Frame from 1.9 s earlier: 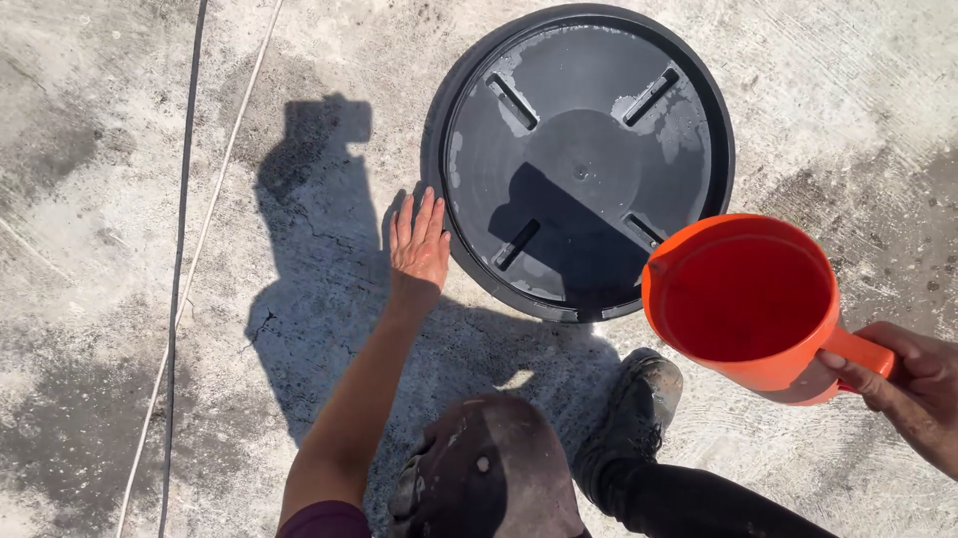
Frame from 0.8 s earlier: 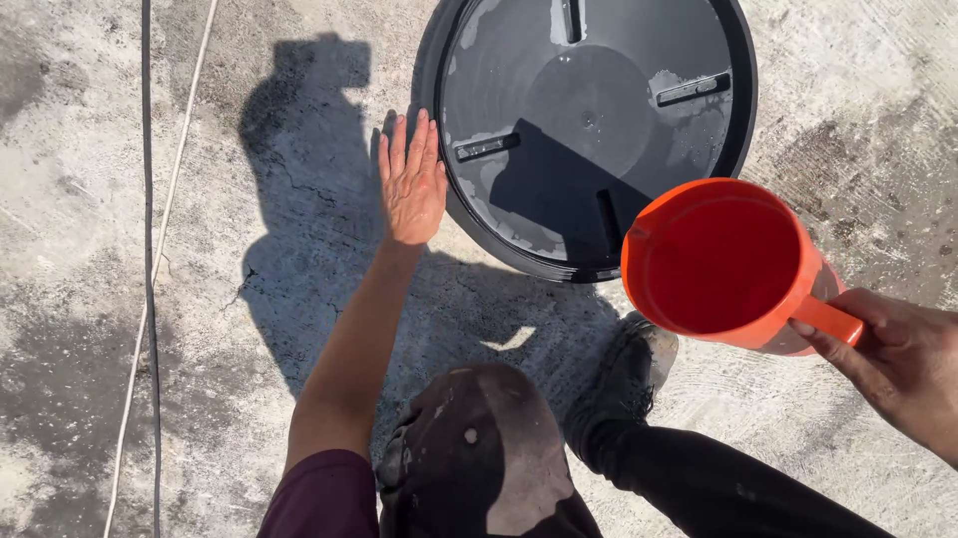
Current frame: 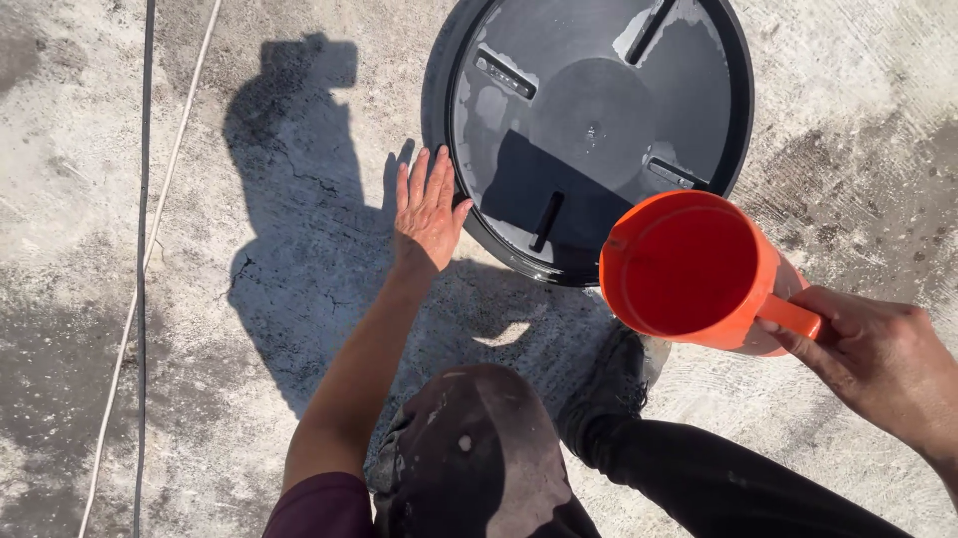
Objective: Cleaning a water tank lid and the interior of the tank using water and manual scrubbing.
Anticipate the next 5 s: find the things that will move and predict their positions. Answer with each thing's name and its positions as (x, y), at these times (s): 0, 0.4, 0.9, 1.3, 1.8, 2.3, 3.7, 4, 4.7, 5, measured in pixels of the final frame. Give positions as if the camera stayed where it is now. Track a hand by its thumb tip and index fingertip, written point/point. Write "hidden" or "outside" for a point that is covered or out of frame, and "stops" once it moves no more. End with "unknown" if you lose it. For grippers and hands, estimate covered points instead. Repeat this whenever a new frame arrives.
round black tank lid: (590, 126) (593, 125) (597, 117) (587, 113) (591, 116) (594, 116) (607, 100) (609, 93) (615, 97) (615, 82)
orange plastic pitcher: (698, 272) (690, 276) (680, 269) (677, 279) (630, 270) (649, 294) (665, 304) (634, 265) (699, 311) (677, 321)
left hand: (475, 209)/(455, 168) (510, 279)/(499, 237) (552, 312)/(534, 260) (475, 215)/(456, 164) (507, 276)/(488, 226) (541, 307)/(520, 252) (467, 185)/(468, 149) (511, 246)/(494, 195) (495, 221)/(484, 179) (491, 218)/(485, 179)
right hand: (776, 334)/(787, 325) (775, 339)/(775, 320) (763, 333)/(760, 313) (760, 338)/(756, 301) (686, 325)/(721, 314) (719, 357)/(728, 329) (726, 365)/(719, 312) (687, 323)/(707, 295) (788, 388)/(788, 361) (733, 376)/(745, 341)

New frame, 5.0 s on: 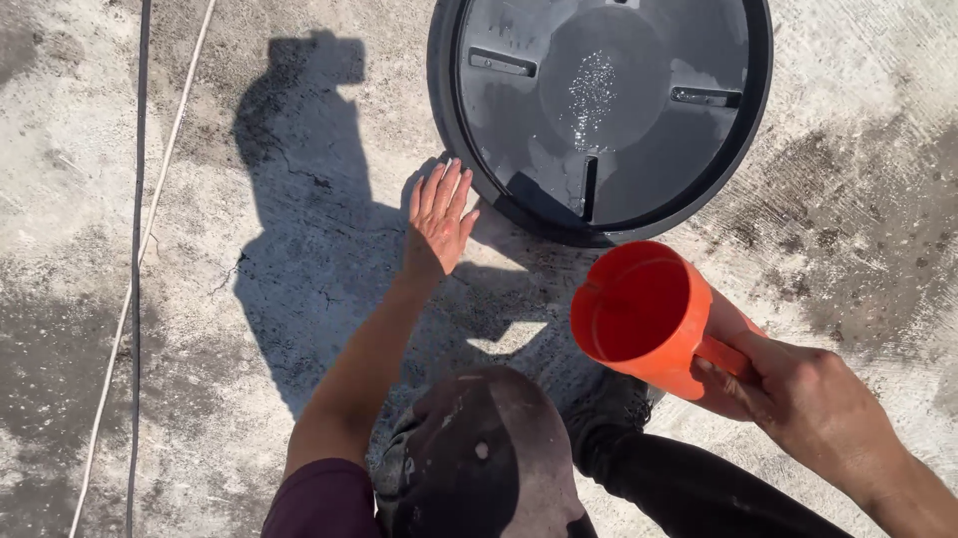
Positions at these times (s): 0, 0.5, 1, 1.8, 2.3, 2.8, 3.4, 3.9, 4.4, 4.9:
round black tank lid: (602, 81) (611, 76) (607, 105) (614, 97) (622, 148) (629, 165) (604, 158) (574, 189) (583, 161) (580, 185)
orange plastic pitcher: (657, 323) (640, 259) (713, 342) (740, 332) (751, 326) (737, 334) (722, 336) stops
left hand: (478, 216)/(471, 177) (469, 127)/(453, 111) (452, 130)/(456, 170) (461, 109)/(463, 117) (501, 233)/(484, 225) (496, 218)/(481, 236) (467, 168)/(453, 147) (477, 302)/(474, 295) (448, 187)/(439, 180) (458, 249)/(442, 245)
right hand: (710, 379)/(724, 344) (694, 319)/(718, 321) (792, 416)/(806, 408) (813, 410)/(820, 405) (817, 420)/(830, 396) (811, 426)/(820, 407) (797, 419)/(802, 399) (795, 420)/(812, 383) (794, 423)/(808, 382) (803, 419)/(816, 376)

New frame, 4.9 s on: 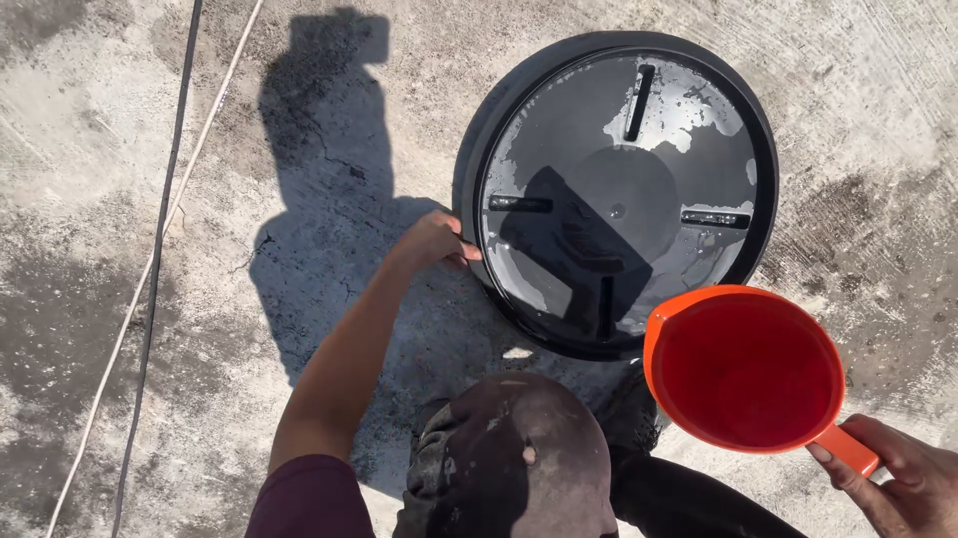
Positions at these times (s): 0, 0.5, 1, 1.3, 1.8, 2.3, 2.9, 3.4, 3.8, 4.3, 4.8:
round black tank lid: (618, 200) (611, 204) (611, 203) (607, 207) (607, 224) (602, 235) (639, 204) (636, 205) (649, 219) (648, 220) (669, 211)
orange plastic pitcher: (745, 368) (734, 382) (729, 372) (720, 386) (728, 390) (717, 392) (727, 392) (705, 400) (691, 392) (676, 404) (682, 391)
left hand: (485, 249)/(470, 244) (466, 208)/(453, 237) (477, 248)/(470, 240) (465, 157)/(457, 151) (477, 290)/(468, 280) (460, 243)/(447, 261) (515, 292)/(515, 291) (498, 204)/(488, 194) (535, 325)/(539, 326) (513, 213)/(506, 215) (548, 272)/(543, 277)
right hand: (828, 466)/(847, 424) (813, 480)/(837, 442) (811, 472)/(834, 428) (806, 479)/(826, 439) (808, 484)/(832, 444) (809, 485)/(820, 448) (808, 482)/(826, 447) (791, 489)/(789, 460) (752, 471)/(751, 421) (727, 478)/(720, 432) (756, 489)/(763, 465)

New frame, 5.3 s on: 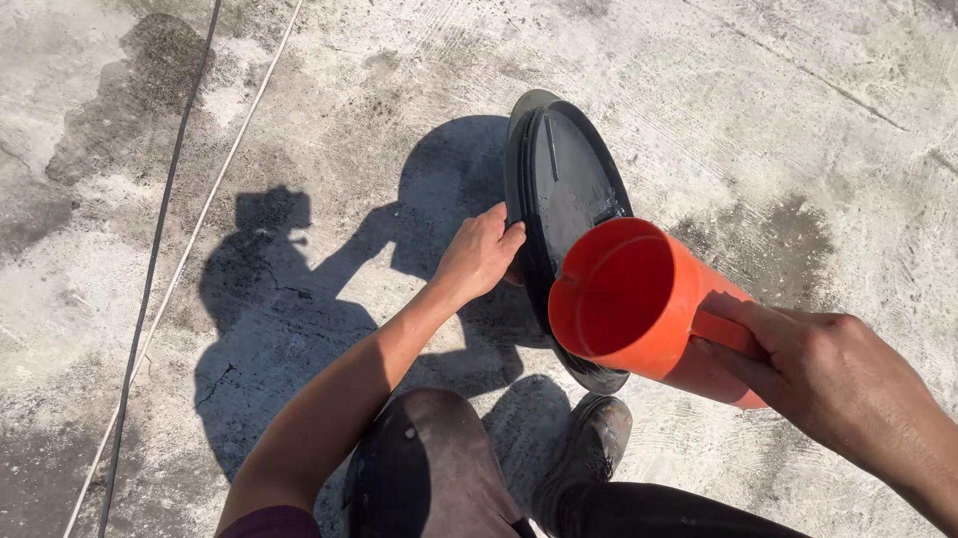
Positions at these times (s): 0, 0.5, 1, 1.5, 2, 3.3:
round black tank lid: (569, 239) (603, 231) (621, 231) (624, 206) (647, 183) (556, 259)
orange plastic pitcher: (656, 309) (725, 223) (775, 187) (795, 215) (956, 164) (800, 417)
left hand: (521, 225)/(506, 236) (564, 175)/(544, 201) (589, 167)/(588, 193) (602, 150)/(590, 129) (638, 148)/(620, 78) (506, 324)/(557, 318)
right hand: (731, 353)/(718, 315) (779, 232)/(774, 225) (811, 197)/(808, 182) (834, 234)/(812, 202) (915, 168)/(936, 193) (818, 411)/(842, 441)

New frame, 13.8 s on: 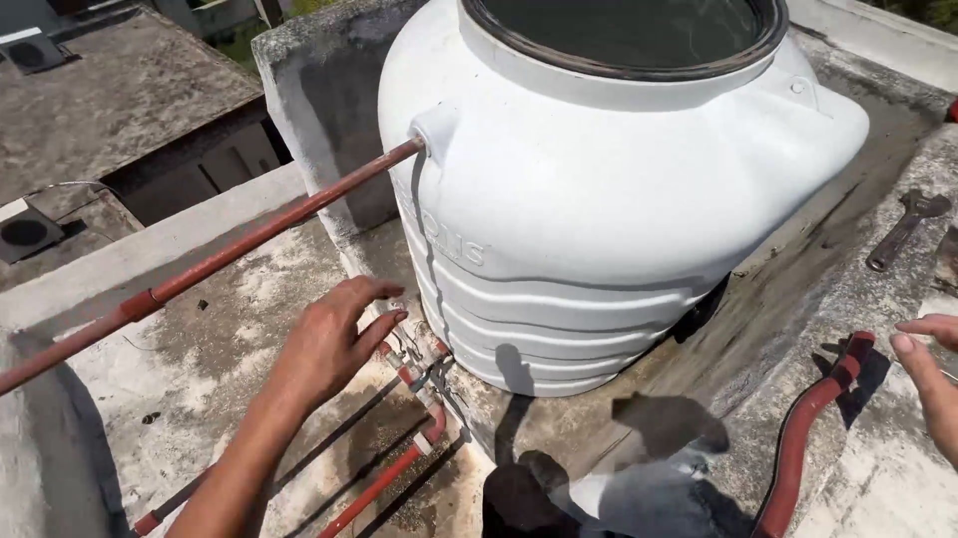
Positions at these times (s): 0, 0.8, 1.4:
left hand: (393, 325)/(392, 308) (618, 79)/(550, 93) (610, 26)/(597, 58)

